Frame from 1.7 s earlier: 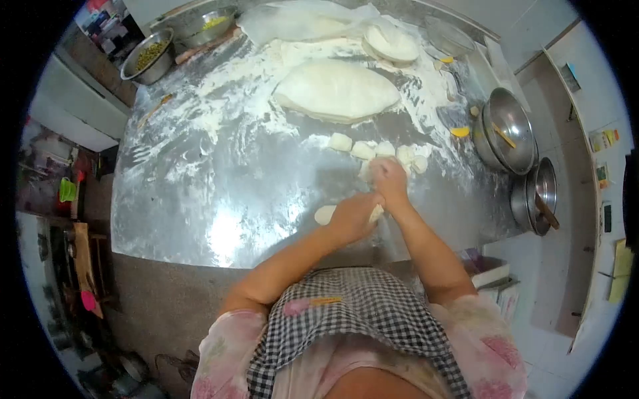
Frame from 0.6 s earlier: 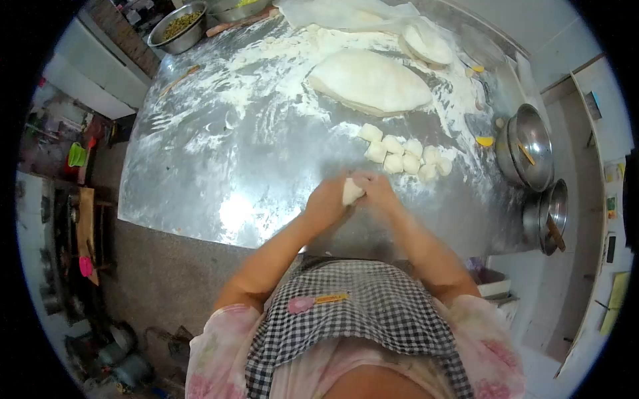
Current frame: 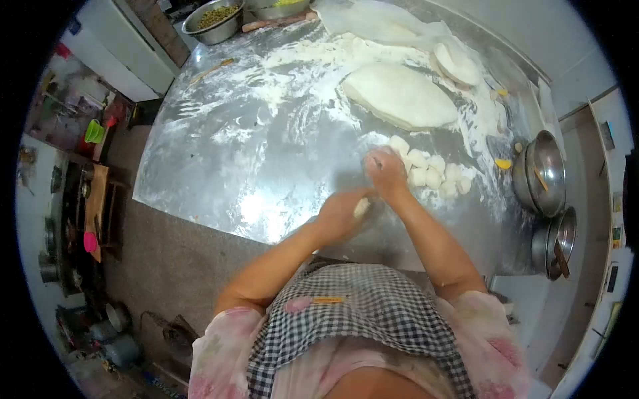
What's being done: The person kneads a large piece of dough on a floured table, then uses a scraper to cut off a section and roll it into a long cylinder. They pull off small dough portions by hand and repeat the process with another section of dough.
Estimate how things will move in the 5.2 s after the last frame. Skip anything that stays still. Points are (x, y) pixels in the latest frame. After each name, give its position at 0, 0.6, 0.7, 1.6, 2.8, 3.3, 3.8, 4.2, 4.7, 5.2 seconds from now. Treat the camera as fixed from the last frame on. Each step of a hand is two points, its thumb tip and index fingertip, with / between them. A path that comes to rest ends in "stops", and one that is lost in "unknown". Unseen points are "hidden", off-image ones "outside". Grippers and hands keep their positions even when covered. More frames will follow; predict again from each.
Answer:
short dough log: (360, 208) (371, 223) (392, 243) (419, 224) hidden hidden hidden hidden hidden hidden
small dough portion: (373, 160) (380, 153) (380, 153) (380, 153) (380, 153) (380, 153) (380, 153) (380, 153) (394, 167) hidden
small dough portion: (398, 146) (398, 146) (398, 146) (398, 146) (398, 146) (398, 146) (398, 146) (398, 146) (426, 154) (469, 133)
small dough portion: (401, 164) (401, 164) (401, 164) (401, 164) (401, 164) (401, 164) (401, 164) (401, 164) (412, 174) hidden
left hand: (361, 214)/(369, 189) (381, 235)/(385, 221) (400, 258)/(409, 241) (421, 239)/(420, 242) (353, 151)/(340, 127) unknown
right hand: (367, 161)/(369, 158) (370, 204)/(371, 201) (390, 188)/(393, 185) (417, 216)/(417, 216) (483, 114)/(481, 113) (458, 78)/(459, 74) (491, 164)/(486, 158) (429, 166)/(434, 158) (440, 179)/(450, 159) (460, 187)/(471, 169)

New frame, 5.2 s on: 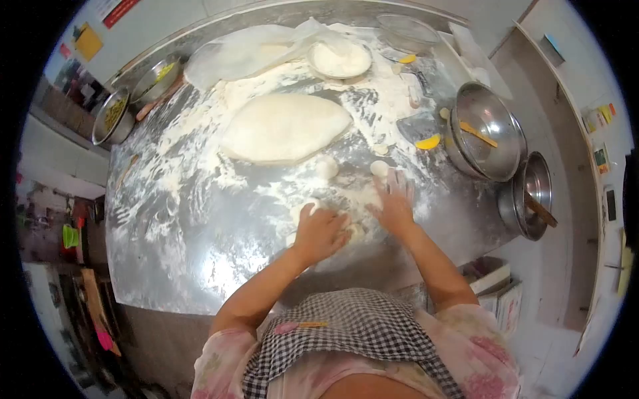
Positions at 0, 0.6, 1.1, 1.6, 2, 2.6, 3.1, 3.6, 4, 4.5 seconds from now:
dough scraper with yellow handle: (421, 133) (420, 133) (371, 101) (222, 126) (226, 131) (233, 127) (255, 145) (258, 152) (297, 138) (302, 144)
long dough log: hidden hidden hidden (288, 152) (294, 160) (283, 171) (298, 166) (292, 178) (293, 180) (301, 191)
left hand: (342, 230)/(339, 213) (381, 184)/(374, 172) (221, 142)/(216, 139) (233, 146)/(224, 141) (228, 145)/(222, 141) (216, 215)/(202, 197) (252, 181)/(241, 159) (249, 202)/(242, 185) (269, 212)/(248, 183) (289, 180)/(274, 160)
right hand: (371, 202)/(378, 176) (425, 147)/(424, 144) (373, 102)/(375, 90) (219, 125)/(221, 115) (222, 130)/(222, 120) (225, 127)/(226, 118) (252, 143)/(248, 137) (256, 149)/(254, 145) (296, 137)/(290, 133) (300, 136)/(293, 134)

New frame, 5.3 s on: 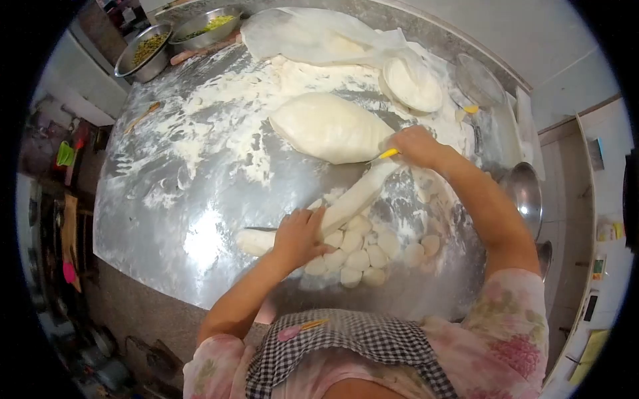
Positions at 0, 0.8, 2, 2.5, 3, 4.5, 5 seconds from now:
dough scraper with yellow handle: (385, 156) (418, 147) (438, 140) stops
long dough log: (332, 214) (328, 208) (319, 281) (319, 281) (319, 281) (330, 236) (321, 273)
left hand: (330, 250)/(322, 207) (298, 253)/(291, 219) (364, 289)/(383, 273) (295, 264)/(306, 242) (301, 173)/(287, 154) (279, 261)/(284, 241) (334, 287)/(329, 253)
right hand: (397, 155)/(388, 151) (426, 168)/(428, 145) (409, 244)/(424, 234) (318, 257)/(314, 233) (293, 258)/(290, 232) (406, 237)/(422, 220) (403, 292)/(421, 270)

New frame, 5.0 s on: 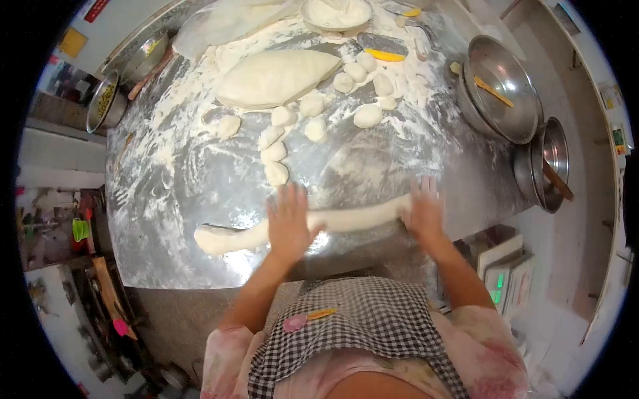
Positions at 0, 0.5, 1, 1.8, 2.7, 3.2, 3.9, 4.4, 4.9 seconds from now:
long dough log: (324, 221) (325, 240) (320, 179) (312, 198) (312, 229) (306, 198) (318, 192) (350, 186) (349, 186)
left hand: (321, 222)/(301, 188) (312, 271)/(301, 244) (268, 186)/(244, 165) (213, 234)/(209, 214) (226, 256)/(208, 235) (218, 228)/(210, 209) (199, 236)/(185, 229) (328, 193)/(317, 162) (438, 220)/(451, 203)
right hand: (402, 210)/(415, 180) (404, 252)/(402, 222) (404, 152)/(408, 128) (353, 211)/(356, 183) (344, 247)/(347, 219) (343, 189)/(350, 162) (394, 186)/(405, 163) (424, 173)/(434, 149) (447, 210)/(450, 197)

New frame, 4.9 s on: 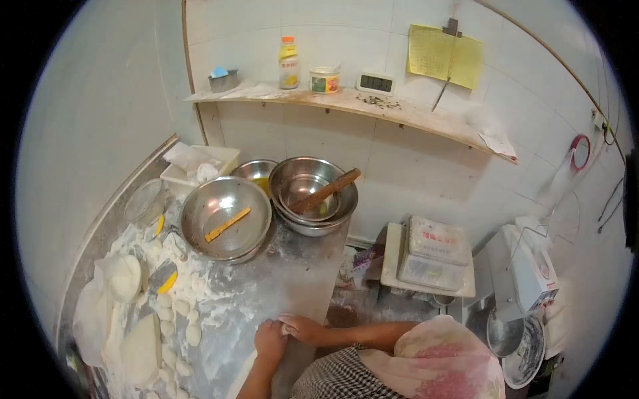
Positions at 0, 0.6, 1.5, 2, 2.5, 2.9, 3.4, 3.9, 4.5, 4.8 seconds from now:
long dough log: (248, 370) (260, 372) (259, 382) outside outside outside outside outside outside outside
left hand: (289, 338)/(281, 322) (262, 354)/(262, 342) (262, 356)/(258, 353) (269, 367)/(252, 357) (262, 387)/(248, 377) (264, 393)/(239, 378) outside/(246, 391) outside/(225, 388) outside/(220, 396) outside/(222, 398)
right hand: (285, 328)/(280, 317) (244, 351)/(241, 345) (245, 364)/(242, 360) (237, 348)/(242, 351) (231, 387)/(231, 383) (229, 369)/(231, 371) (228, 388)/(225, 383) (224, 395)/(225, 392) (211, 382)/(215, 386) outside

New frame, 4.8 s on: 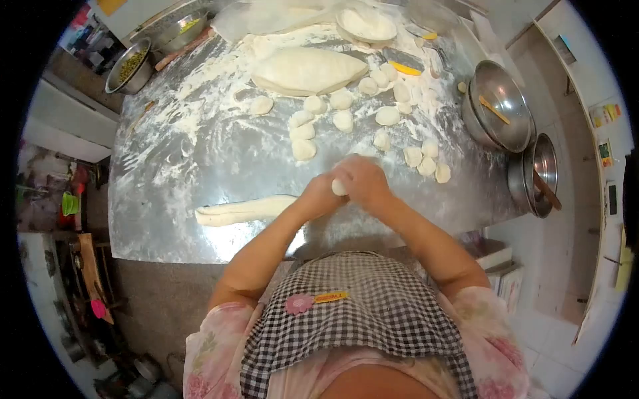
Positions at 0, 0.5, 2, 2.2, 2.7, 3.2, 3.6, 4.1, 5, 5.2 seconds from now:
long dough log: (275, 207) (273, 212) (325, 197) (336, 198) (315, 203) (324, 201) (315, 202) (296, 211) (292, 214) (300, 211)
small dough portion: hidden (356, 147) (378, 122) stops
left hand: (348, 203)/(350, 178) (346, 223)/(348, 194) (291, 217)/(282, 200) (295, 219)/(293, 193) (257, 219)/(248, 196) (385, 206)/(392, 179) (388, 200)/(389, 175) (369, 220)/(376, 205) (360, 216)/(362, 199) (366, 227)/(372, 205)
right hand: (340, 177)/(340, 171) (348, 154)/(350, 143) (388, 205)/(382, 189) (376, 230)/(379, 200) (363, 206)/(371, 176) (409, 159)/(408, 148) (397, 174)/(387, 176) (355, 195)/(357, 192) (338, 191)/(342, 190) (350, 153)/(353, 153)

